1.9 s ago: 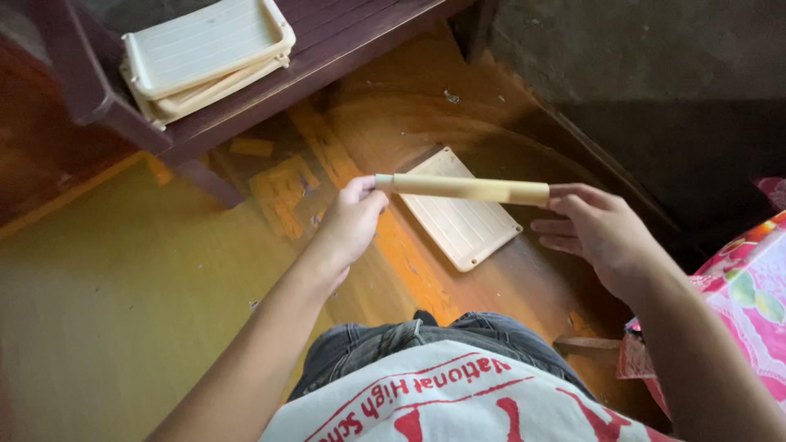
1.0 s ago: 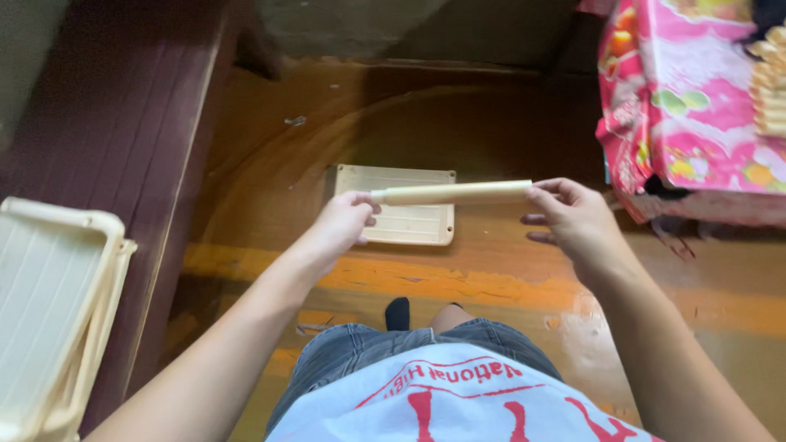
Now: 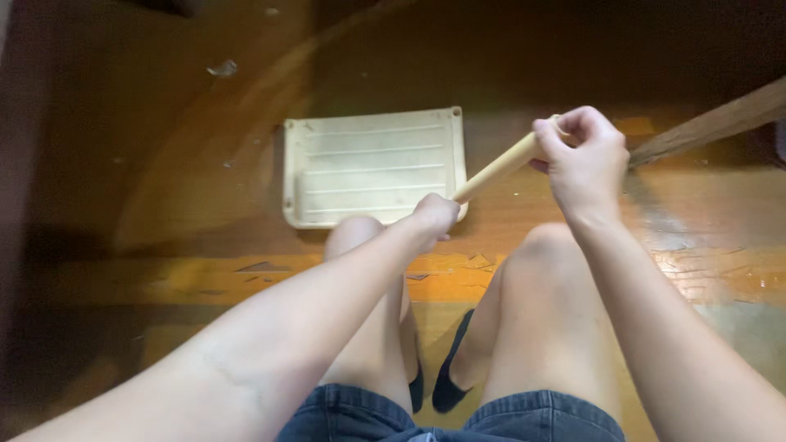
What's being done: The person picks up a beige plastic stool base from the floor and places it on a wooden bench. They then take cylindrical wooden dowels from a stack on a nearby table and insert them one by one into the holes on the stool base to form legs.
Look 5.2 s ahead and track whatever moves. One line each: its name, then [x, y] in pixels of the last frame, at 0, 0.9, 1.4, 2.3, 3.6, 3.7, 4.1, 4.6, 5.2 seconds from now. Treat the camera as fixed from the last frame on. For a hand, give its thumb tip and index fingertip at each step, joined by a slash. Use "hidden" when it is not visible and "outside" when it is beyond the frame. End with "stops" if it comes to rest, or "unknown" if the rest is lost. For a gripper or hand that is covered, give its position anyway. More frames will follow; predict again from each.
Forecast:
beige cylindrical dowel: [506, 163] [491, 178] [481, 179] [480, 188] [486, 186] [485, 191] [487, 206] stops
left hand: [453, 207]/[452, 212] [476, 204]/[482, 201] [458, 207]/[467, 203] [465, 199]/[473, 195] [463, 204]/[474, 203] [463, 206]/[473, 206] [474, 209]/[481, 200] [479, 197]/[482, 181] [476, 198]/[479, 183]
right hand: [537, 118]/[547, 128] [488, 166]/[503, 154] [477, 167]/[490, 151] [487, 176]/[488, 157] [485, 172]/[498, 161] [486, 180]/[497, 168] [486, 201]/[501, 184] [484, 194]/[510, 192] [481, 184]/[520, 190]

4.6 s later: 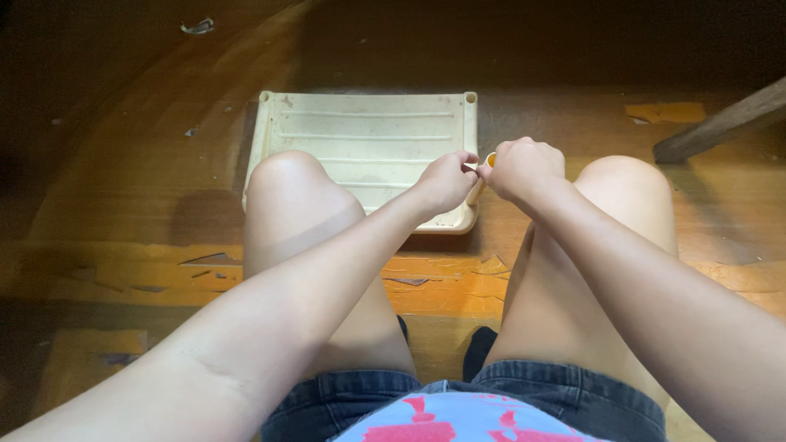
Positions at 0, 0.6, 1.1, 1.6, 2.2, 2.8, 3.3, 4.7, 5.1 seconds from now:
beige cylindrical dowel: [479, 182] [485, 183] [486, 183] [483, 185] [485, 183] [487, 183] [485, 188] [451, 196] [451, 196]
left hand: [473, 174]/[475, 159] [470, 175]/[472, 161] [476, 176]/[476, 165] [476, 176]/[479, 168] [485, 173]/[486, 169] [483, 174]/[485, 169] [477, 178]/[481, 162] [466, 151]/[476, 141] [450, 100]/[472, 94]
right hand: [479, 171]/[506, 170] [476, 160]/[517, 168] [484, 167]/[513, 172] [479, 173]/[513, 168] [483, 165]/[510, 167] [483, 167]/[511, 163] [479, 165]/[519, 179] [519, 98]/[489, 117] [531, 78]/[503, 87]

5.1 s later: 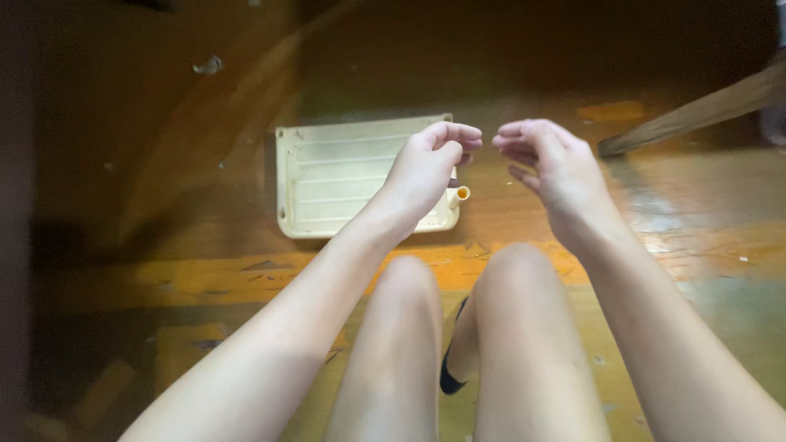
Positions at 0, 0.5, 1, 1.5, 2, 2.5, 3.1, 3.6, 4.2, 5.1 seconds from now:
left hand: [455, 147]/[476, 138] [609, 226]/[673, 204] unknown
right hand: [529, 128]/[504, 133] outside unknown

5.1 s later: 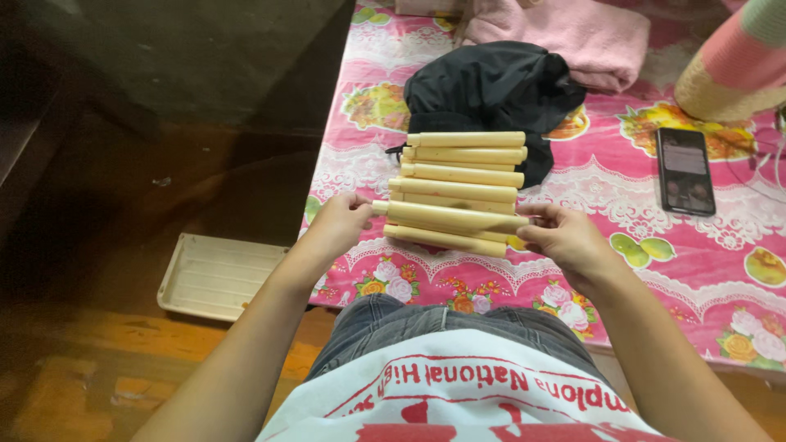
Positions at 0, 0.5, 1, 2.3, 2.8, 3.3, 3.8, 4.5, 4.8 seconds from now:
beige cylindrical dowel: [451, 217] [315, 213] [135, 277] outside outside outside outside outside outside
left hand: [372, 204]/[375, 210] [241, 210]/[252, 212] [94, 282]/[114, 278] outside outside outside outside outside outside
right hand: [520, 229]/[516, 212] [422, 209]/[422, 182] [271, 240]/[270, 212] [14, 157]/[14, 161] [10, 132]/[13, 138] [36, 150]/[45, 151] [64, 158]/[88, 139] [63, 159]/[84, 158] [55, 158]/[68, 156]

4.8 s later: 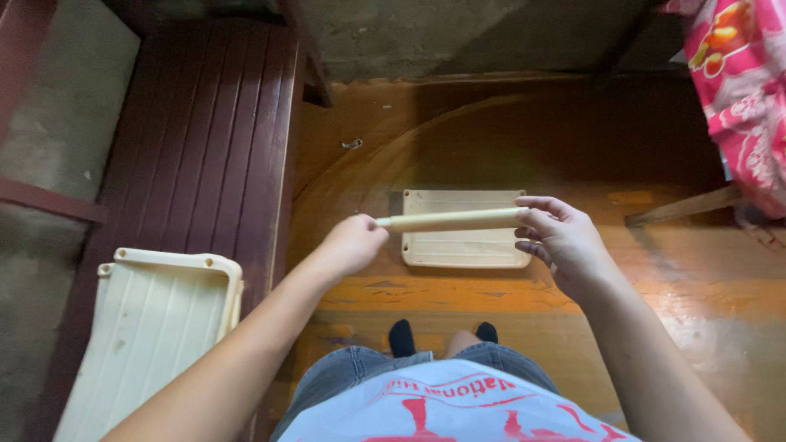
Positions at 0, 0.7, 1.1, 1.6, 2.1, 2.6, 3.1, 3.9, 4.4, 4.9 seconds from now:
beige cylindrical dowel: [452, 220] [434, 227] [418, 231] [411, 229] [408, 236] [409, 242] stops
left hand: [384, 231]/[380, 232] [405, 251]/[410, 255] [414, 250]/[418, 254] [402, 234]/[407, 231] [400, 230]/[404, 228] [406, 239]/[408, 238] stops
right hand: [525, 211]/[519, 203] [443, 206]/[446, 202] [416, 223]/[420, 224] [410, 227]/[413, 227] [406, 231]/[409, 229] [408, 241]/[411, 234] [405, 240]/[415, 232] stops

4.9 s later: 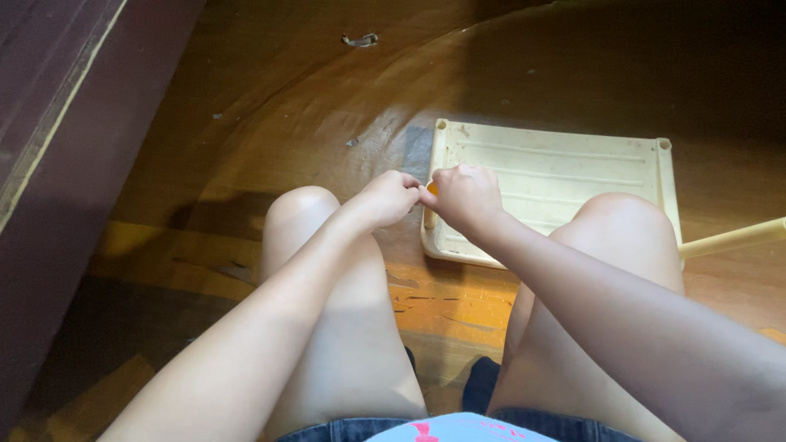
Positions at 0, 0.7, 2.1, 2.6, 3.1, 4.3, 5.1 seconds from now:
beige cylindrical dowel: [430, 205] [433, 206] [426, 209] [430, 206] [429, 209] [413, 205] [413, 205]
left hand: [416, 194]/[424, 196] [419, 196]/[428, 192] [423, 195]/[428, 200] [416, 194]/[425, 191] [415, 197]/[425, 195] [432, 96]/[448, 93] unknown
right hand: [414, 194]/[444, 192] [424, 196]/[442, 186] [415, 191]/[437, 191] [423, 195]/[450, 187] [419, 193]/[442, 192] [510, 95]/[497, 93] unknown

